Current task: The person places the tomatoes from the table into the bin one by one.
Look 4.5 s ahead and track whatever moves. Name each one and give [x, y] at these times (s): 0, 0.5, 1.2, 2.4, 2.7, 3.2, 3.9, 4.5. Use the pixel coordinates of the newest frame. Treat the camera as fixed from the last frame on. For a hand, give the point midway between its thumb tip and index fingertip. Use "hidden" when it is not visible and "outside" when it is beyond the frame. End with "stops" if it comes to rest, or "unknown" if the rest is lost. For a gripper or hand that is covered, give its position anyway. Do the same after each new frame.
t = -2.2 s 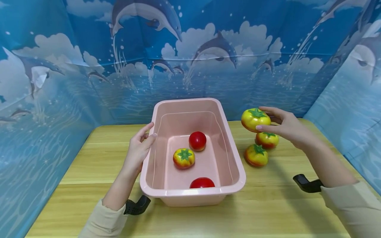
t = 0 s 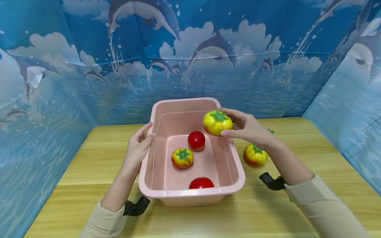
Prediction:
yellow-red toy tomato: [217, 123] [211, 129] [205, 165] stops
yellow-red toy tomato: [255, 155] [255, 155] [255, 155] [255, 155] [256, 154] [254, 154] [252, 152] [253, 141]
right hand: [227, 120] [227, 122] [254, 122] [270, 148] [267, 150] [264, 151] [262, 148] [264, 137]

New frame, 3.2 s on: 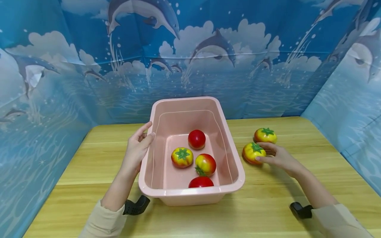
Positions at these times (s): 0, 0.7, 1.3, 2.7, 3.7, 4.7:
yellow-red toy tomato: [254, 153] [252, 151] [253, 140] [239, 128] [209, 167] [209, 167]
right hand: [263, 151] [261, 147] [263, 136] [251, 124] [230, 146] [263, 130]

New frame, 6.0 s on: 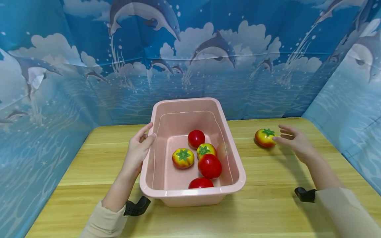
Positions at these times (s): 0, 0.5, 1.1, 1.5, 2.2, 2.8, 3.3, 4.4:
yellow-red toy tomato: [265, 138] [265, 138] [266, 138] [265, 138] [266, 134] [259, 130] [253, 124] [232, 128]
right hand: [282, 130] [277, 134] [275, 134] [275, 134] [275, 130] [270, 126] [265, 120] [243, 123]

